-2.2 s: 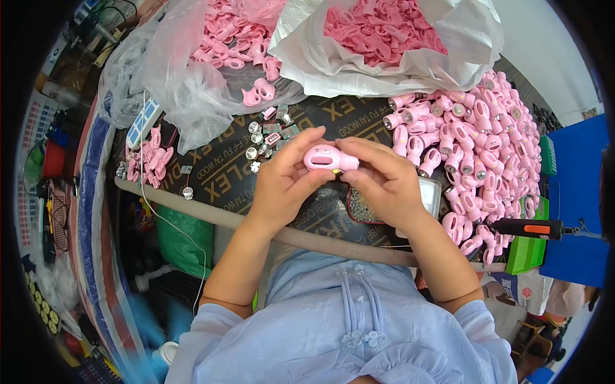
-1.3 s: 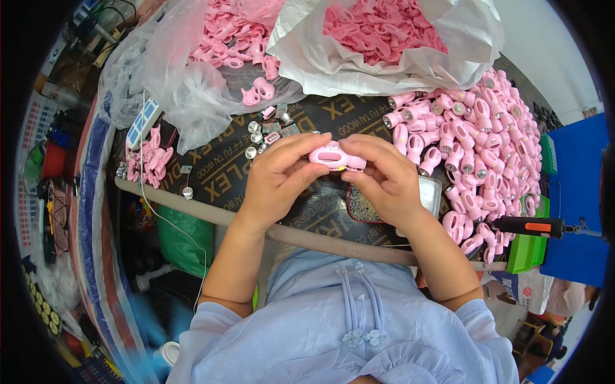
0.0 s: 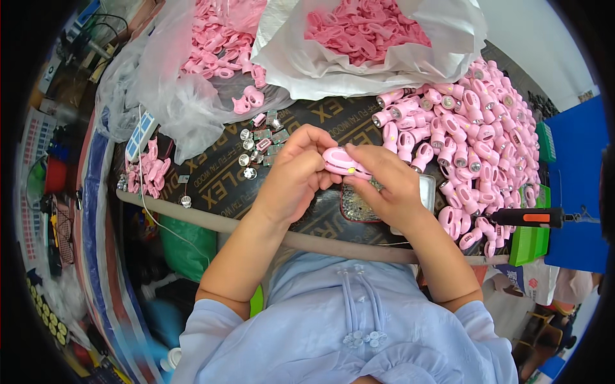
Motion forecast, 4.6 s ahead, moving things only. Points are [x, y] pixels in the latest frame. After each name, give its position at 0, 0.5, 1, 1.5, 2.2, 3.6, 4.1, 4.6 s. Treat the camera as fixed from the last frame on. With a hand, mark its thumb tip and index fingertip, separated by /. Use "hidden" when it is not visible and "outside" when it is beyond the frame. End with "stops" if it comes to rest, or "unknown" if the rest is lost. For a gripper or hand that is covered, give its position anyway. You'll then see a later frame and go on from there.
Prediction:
pink mini flashlight: [346, 164] [401, 168] [414, 171] [399, 171] [403, 171] [371, 176] hidden hidden
left hand: [324, 158]/[333, 143] [365, 197]/[375, 185] [366, 196]/[374, 190] [362, 168]/[368, 162] [371, 179]/[378, 159] [365, 176]/[370, 173] [311, 164]/[314, 149] [295, 163]/[302, 146]
right hand: [351, 180]/[349, 148] [403, 183]/[409, 154] [416, 183]/[423, 157] [403, 186]/[407, 157] [405, 182]/[411, 158] [385, 178]/[387, 168] [494, 103]/[508, 106] [401, 205]/[403, 199]

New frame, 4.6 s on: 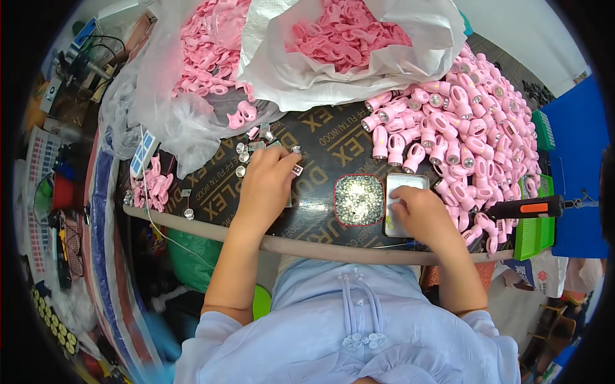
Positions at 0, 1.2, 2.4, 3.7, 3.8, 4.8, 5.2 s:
pink flashlight bottom shell: [236, 119] hidden [357, 186] [363, 185] [363, 182] [344, 182] [341, 185]
LED circuit module with wired reflector: [297, 170] [354, 173] [363, 178] [371, 181] [372, 180] [343, 185] [336, 188]
left hand: [289, 172]/[293, 156] [237, 117]/[226, 99] [350, 179]/[357, 169] [350, 182]/[350, 177] [351, 181]/[352, 171] [349, 186]/[356, 164] [351, 192]/[357, 180]
right hand: [395, 207]/[397, 200] [358, 171]/[350, 165] [367, 180]/[363, 172] [371, 192]/[372, 172] [371, 190]/[373, 172] [372, 201]/[371, 187] [377, 180]/[368, 183]

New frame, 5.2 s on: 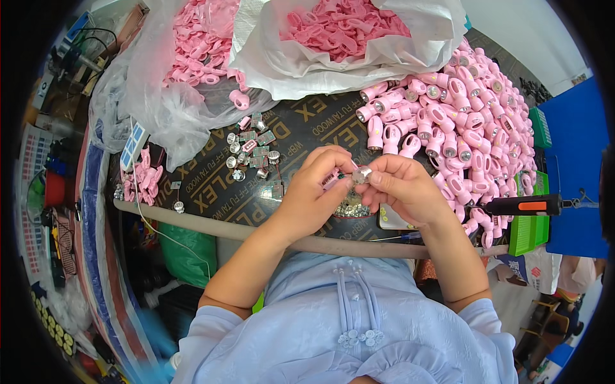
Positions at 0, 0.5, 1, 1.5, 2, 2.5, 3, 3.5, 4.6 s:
pink flashlight bottom shell: [336, 177] [339, 173] [336, 171] [338, 172] [342, 174] [339, 176] [353, 176] [352, 179] [332, 168]
LED circuit module with wired reflector: [331, 180] [332, 179] [329, 177] [333, 175] [335, 176] [333, 178] [346, 175] hidden [324, 167]
left hand: [346, 184]/[352, 172] [346, 181]/[343, 175] [342, 174]/[343, 161] [344, 180]/[348, 160] [352, 180]/[353, 165] [350, 183]/[348, 163] [347, 172]/[352, 163] [352, 165]/[361, 162] [328, 182]/[331, 157]
right hand: [373, 172]/[364, 175] [366, 172]/[366, 174] [361, 171]/[365, 166] [357, 173]/[361, 169] [370, 177]/[366, 179] [391, 213]/[389, 209] [389, 192]/[391, 186] [373, 183]/[371, 175] [344, 35]/[331, 17]

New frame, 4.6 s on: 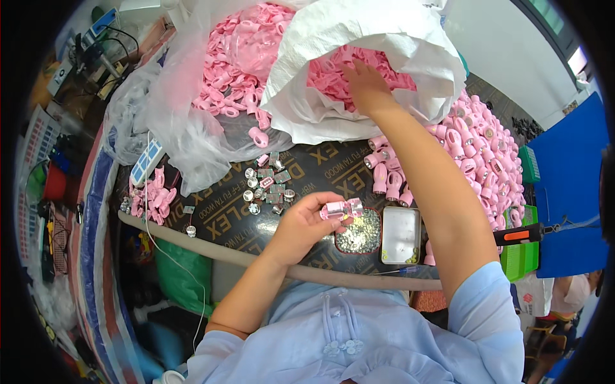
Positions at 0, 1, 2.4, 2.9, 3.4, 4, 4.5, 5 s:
pink flashlight bottom shell: [340, 209] [314, 212] [314, 209] [326, 216] stops
LED circuit module with wired reflector: [333, 208] [308, 212] [308, 206] hidden hidden hidden hidden hidden
pink flashlight top shell: hidden hidden [334, 185] [326, 209] stops
tiny yellow switch button: [347, 221] [317, 220] [317, 217] [320, 218] [324, 219] [329, 220] stops
left hand: [337, 221]/[340, 199] [312, 224]/[314, 201] [310, 224]/[307, 194] [322, 227]/[316, 192] [320, 228]/[315, 188] [320, 226]/[320, 192] [315, 214]/[315, 184] [317, 218]/[313, 186]
right hand: [354, 86]/[343, 67] [348, 121]/[338, 116] [349, 193]/[343, 178] [345, 221]/[340, 200] [344, 220]/[337, 199] [342, 224]/[334, 202] [335, 225]/[330, 193] [334, 219]/[331, 196]

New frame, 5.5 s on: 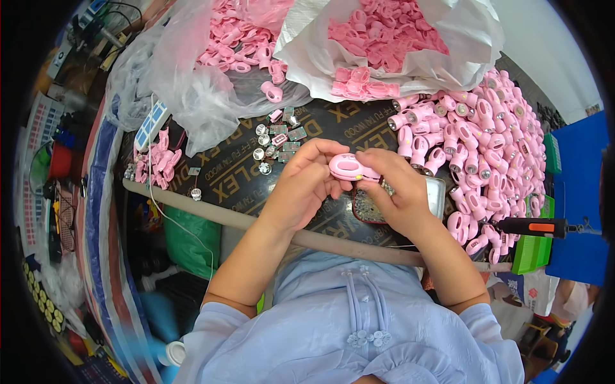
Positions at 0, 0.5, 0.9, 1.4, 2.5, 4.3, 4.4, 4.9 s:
pink flashlight bottom shell: [353, 176] [375, 176] [374, 177] [385, 172] [400, 179] [395, 206] [459, 137] hidden
pink flashlight top shell: [353, 167] [375, 168] [374, 168] [388, 164] [402, 169] [394, 202] [458, 133] hidden
tiny yellow switch button: [358, 178] [382, 178] [380, 178] [391, 174] [404, 177] hidden hidden hidden
left hand: [329, 168]/[344, 150] [354, 165]/[367, 149] [353, 168]/[368, 150] [364, 162]/[376, 144] [367, 172]/[374, 165] [371, 205]/[370, 197] [351, 170]/[350, 164] [291, 148]/[303, 136]
right hand: [364, 183]/[360, 155] [381, 182]/[383, 153] [380, 186]/[382, 153] [390, 182]/[396, 151] [403, 187]/[409, 158] [404, 202]/[406, 190] [459, 147]/[465, 138] [511, 111]/[518, 105]

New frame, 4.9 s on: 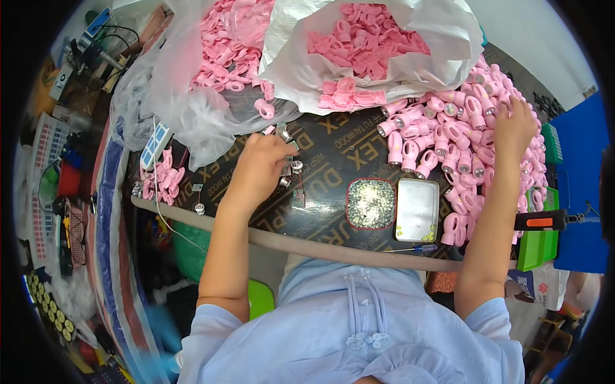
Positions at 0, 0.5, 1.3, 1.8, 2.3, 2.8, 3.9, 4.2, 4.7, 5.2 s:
LED circuit module with wired reflector: [299, 199] [338, 191] [342, 213] [366, 190] [370, 154] [376, 166] [354, 188] [358, 190] [372, 184] [354, 201]
pink flashlight bottom shell: [264, 108] [264, 108] [264, 108] [299, 140] [343, 183] [349, 180] [348, 190] [352, 192] [361, 184] [351, 195]
left hand: [283, 162]/[293, 151] [315, 171]/[309, 163] [326, 184]/[329, 165] [262, 112]/[269, 102] [326, 171]/[339, 160] [348, 190]/[351, 170] [340, 178]/[343, 179] [342, 178]/[342, 179] [344, 181]/[360, 175] [352, 204]/[362, 187]
right hand: [501, 104]/[508, 96] [338, 205]/[341, 173] [347, 210]/[335, 203] [373, 191]/[361, 177] [375, 161]/[368, 143] [384, 168]/[377, 155] [360, 196]/[356, 180] [363, 200]/[359, 179] [369, 194]/[370, 175] [385, 174]/[367, 167]

